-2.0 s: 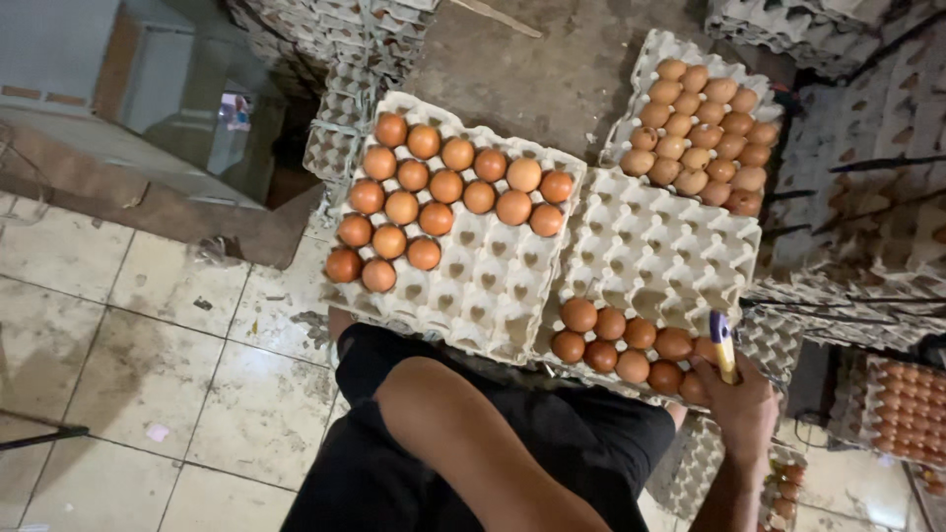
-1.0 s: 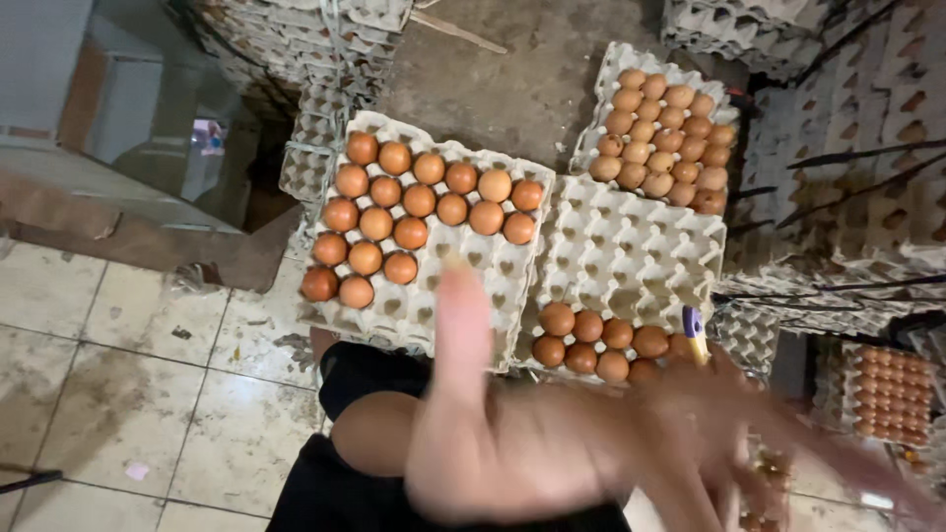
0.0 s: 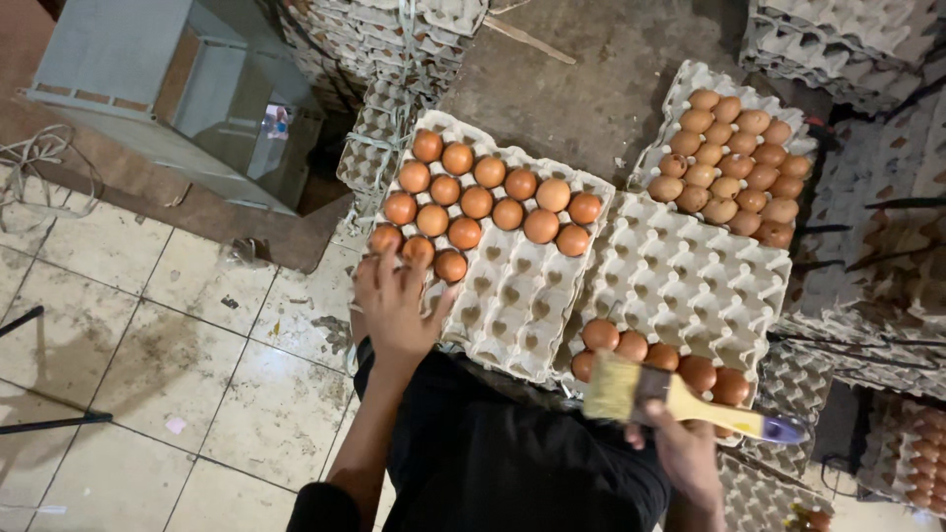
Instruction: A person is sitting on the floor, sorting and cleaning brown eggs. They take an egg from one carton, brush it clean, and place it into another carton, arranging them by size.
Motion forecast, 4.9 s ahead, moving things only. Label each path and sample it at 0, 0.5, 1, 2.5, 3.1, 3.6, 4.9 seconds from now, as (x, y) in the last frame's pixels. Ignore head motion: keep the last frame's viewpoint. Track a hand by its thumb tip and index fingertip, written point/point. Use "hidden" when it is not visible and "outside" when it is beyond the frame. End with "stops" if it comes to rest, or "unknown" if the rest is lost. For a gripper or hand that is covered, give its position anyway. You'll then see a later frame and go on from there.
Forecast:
yellow paintbrush with purple tip: (689, 405) (643, 414) (654, 409) (705, 434) (706, 428) (724, 443) (708, 457)
brown egg: (451, 266) (450, 264) (489, 321) (563, 351) (560, 370) (564, 381) (564, 355)
left hand: (455, 295)/(426, 261) (463, 281)/(440, 265) (467, 327)/(501, 313) (584, 389)/(580, 341) (583, 385)/(587, 357) (586, 430)/(581, 366) (576, 381)/(587, 346)
right hand: (656, 410)/(648, 397) (603, 416)/(596, 387) (598, 408)/(603, 373) (641, 395)/(647, 360) (628, 414)/(626, 402) (639, 432)/(625, 396) (631, 425)/(620, 389)

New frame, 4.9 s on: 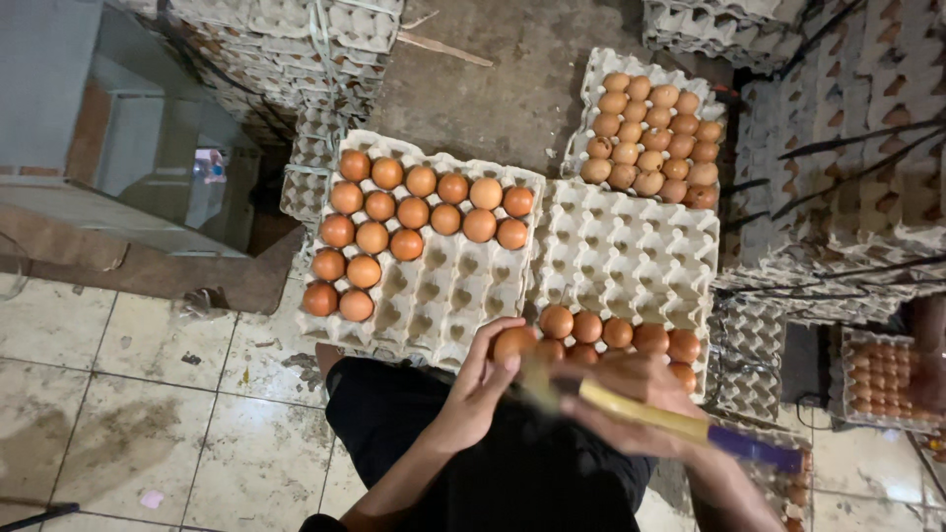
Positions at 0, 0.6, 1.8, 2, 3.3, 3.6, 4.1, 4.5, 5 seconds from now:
yellow paintbrush with purple tip: (643, 414) (645, 400) (662, 401) (628, 400) (608, 354) (696, 295) (677, 283) (692, 290) (673, 386)
brown egg: (513, 346) (516, 358) (507, 373) (505, 361) (575, 350) (679, 307) stops
light brown egg: (355, 304) (355, 304) (355, 304) (355, 304) (355, 304) (355, 304) (355, 304) (358, 304) (494, 338)
left hand: (515, 368)/(525, 333) (529, 371)/(520, 339) (525, 406)/(523, 342) (521, 392)/(516, 341) (560, 358)/(580, 327) (449, 305)/(430, 280) (376, 314)/(348, 301) (378, 318)/(352, 302) (472, 333)/(507, 325)
right hand: (571, 400)/(557, 367) (566, 405)/(550, 368) (581, 396)/(563, 358) (569, 411)/(546, 383) (570, 372)/(577, 361) (670, 326)/(694, 322) (670, 321)/(701, 327) (680, 315)/(708, 332) (620, 371)/(591, 349)

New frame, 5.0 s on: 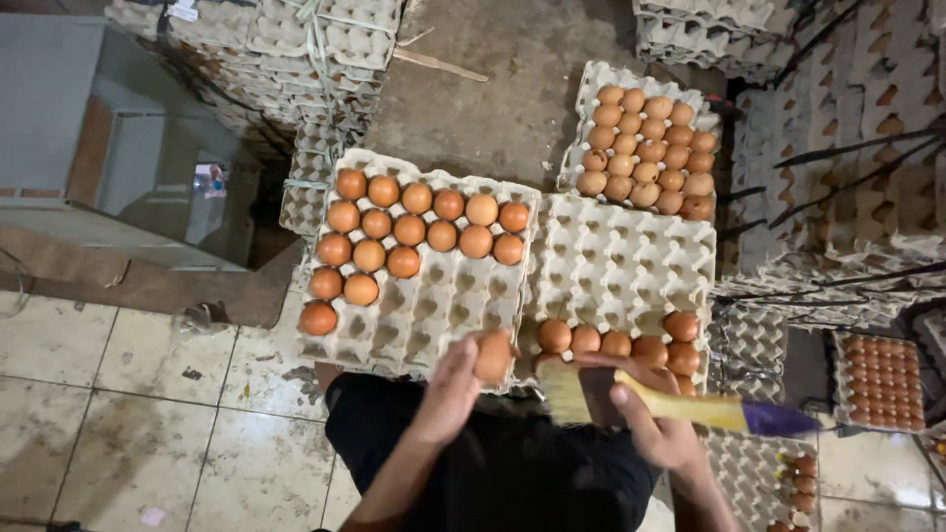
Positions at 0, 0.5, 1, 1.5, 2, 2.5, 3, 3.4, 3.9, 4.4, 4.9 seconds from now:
yellow paintbrush with purple tip: (673, 405) (634, 428) (636, 389) (643, 402) (661, 413) (681, 425) (662, 424) (671, 425) (664, 406) (627, 403) (670, 403)
light brown egg: (492, 356) (519, 365) (530, 372) (527, 374) (521, 388) (514, 384) (518, 387) stops
left hand: (470, 352)/(506, 342) (510, 366)/(536, 349) (547, 398)/(534, 349) (540, 395)/(537, 353) (539, 423)/(539, 368) (524, 411)/(530, 370) (535, 423)/(524, 376) (539, 437)/(521, 383) (545, 419)/(521, 373) (525, 395)/(524, 372) (545, 415)/(528, 371)
right hand: (618, 390)/(590, 367) (584, 408)/(568, 381) (594, 380)/(586, 355) (592, 405)/(600, 406) (598, 415)/(581, 381) (599, 425)/(576, 393) (591, 423)/(577, 388) (596, 425)/(576, 391) (598, 396)/(585, 362) (579, 398)/(566, 377) (597, 409)/(575, 389)

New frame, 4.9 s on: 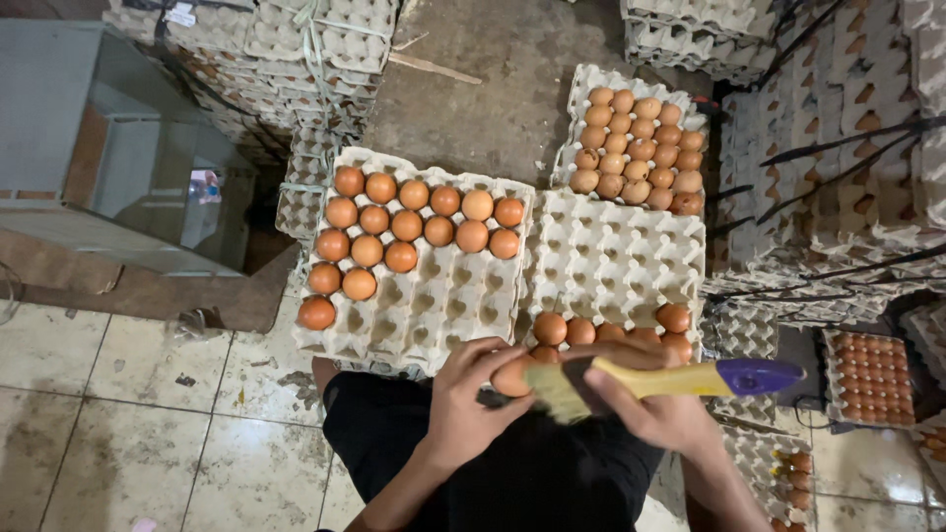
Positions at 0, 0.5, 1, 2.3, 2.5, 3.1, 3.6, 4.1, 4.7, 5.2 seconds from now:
yellow paintbrush with purple tip: (661, 383) (591, 442) (649, 315) (638, 300) (664, 342) (616, 391) (627, 394) (634, 385) (635, 389) (653, 420)
light brown egg: (513, 375) (534, 389) (661, 308) (642, 316) stops
brown egg: (401, 257) (401, 257) (401, 257) (449, 334) (479, 357) (514, 370) (516, 366) (516, 358) (515, 360) (507, 377)
left hand: (541, 400)/(523, 357) (550, 411)/(543, 356) (443, 296)/(431, 290) (428, 336)/(458, 328) (460, 341)/(499, 341) (505, 355)/(534, 369) (501, 356)/(537, 358) (527, 378)/(528, 343) (532, 381)/(516, 347) (526, 415)/(513, 352)
right hand: (591, 391)/(569, 373) (541, 425)/(540, 371) (651, 343)/(674, 312) (643, 321)/(664, 314) (635, 327)/(622, 329) (574, 383)/(561, 352) (580, 395)/(565, 363) (593, 376)/(578, 346) (583, 383)/(568, 369) (583, 428)/(565, 378)

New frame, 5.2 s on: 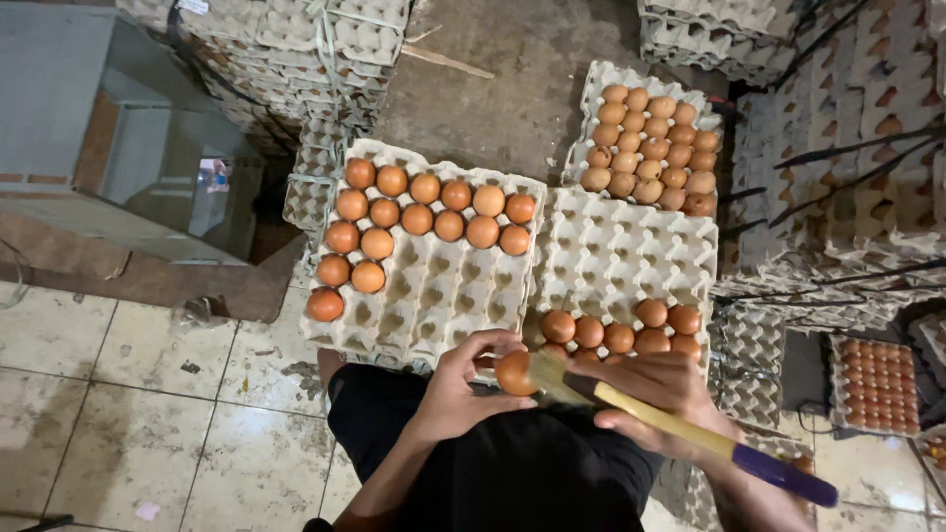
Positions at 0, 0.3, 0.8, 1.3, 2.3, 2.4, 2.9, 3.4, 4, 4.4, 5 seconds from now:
yellow paintbrush with purple tip: (665, 423) (660, 427) (652, 418) (659, 404) (652, 406) (668, 409) (650, 387) (690, 375) (693, 377) (635, 372) (625, 315)
brown egg: (516, 374) (512, 375) (508, 360) (524, 336) (535, 333) (532, 331) (535, 337) (540, 345) (531, 345) (544, 351) (621, 302)
left hand: (534, 413)/(522, 349) (529, 418)/(520, 362) (527, 397)/(524, 343) (542, 365)/(543, 324) (554, 366)/(546, 317) (549, 360)/(547, 315) (551, 356)/(541, 317) (562, 379)/(545, 325) (508, 359)/(557, 332) (564, 386)/(548, 335) (405, 307)/(384, 292)
right hand: (594, 429)/(576, 377) (591, 427)/(568, 378) (591, 410)/(569, 363) (606, 389)/(592, 353) (601, 390)/(586, 360) (608, 391)/(591, 356) (599, 375)/(590, 361) (627, 360)/(606, 325) (622, 370)/(603, 377) (582, 369)/(565, 332) (627, 326)/(634, 300)

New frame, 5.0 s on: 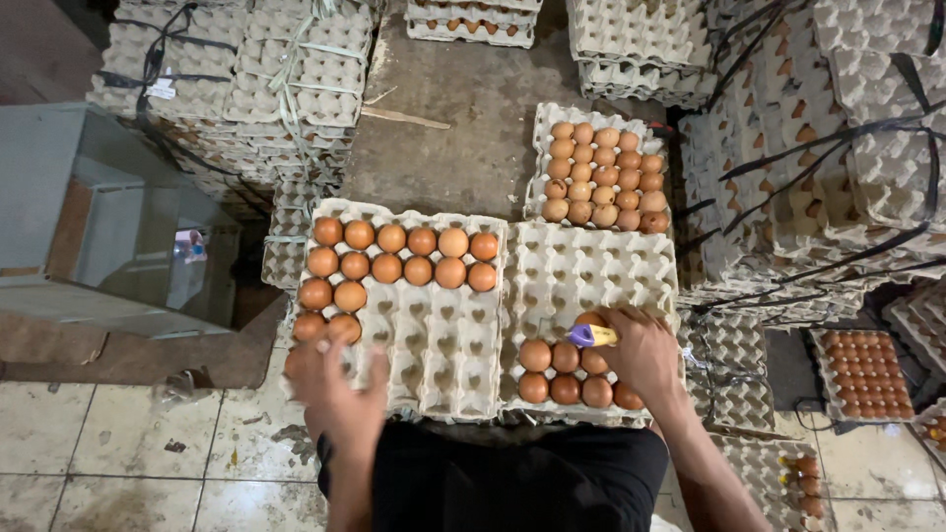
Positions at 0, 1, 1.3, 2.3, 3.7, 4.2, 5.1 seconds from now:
yellow paintbrush with purple tip: (594, 335) (655, 323) (661, 385) (665, 401) (670, 403) (671, 394) (675, 412)
dark brown egg: (300, 362) (306, 357) (481, 372) (512, 383) (522, 393) (522, 398) (518, 388)
left hand: (380, 354)/(356, 343) (326, 375)/(277, 364) (470, 381)/(483, 355) (519, 408)/(526, 368) (520, 415)/(527, 374) (546, 430)/(530, 378) (541, 415)/(523, 371)
right hand: (597, 346)/(601, 320) (627, 320)/(614, 322) (609, 369)/(574, 354) (594, 406)/(565, 388) (601, 394)/(576, 374) (607, 391)/(582, 378) (601, 402)/(578, 378)

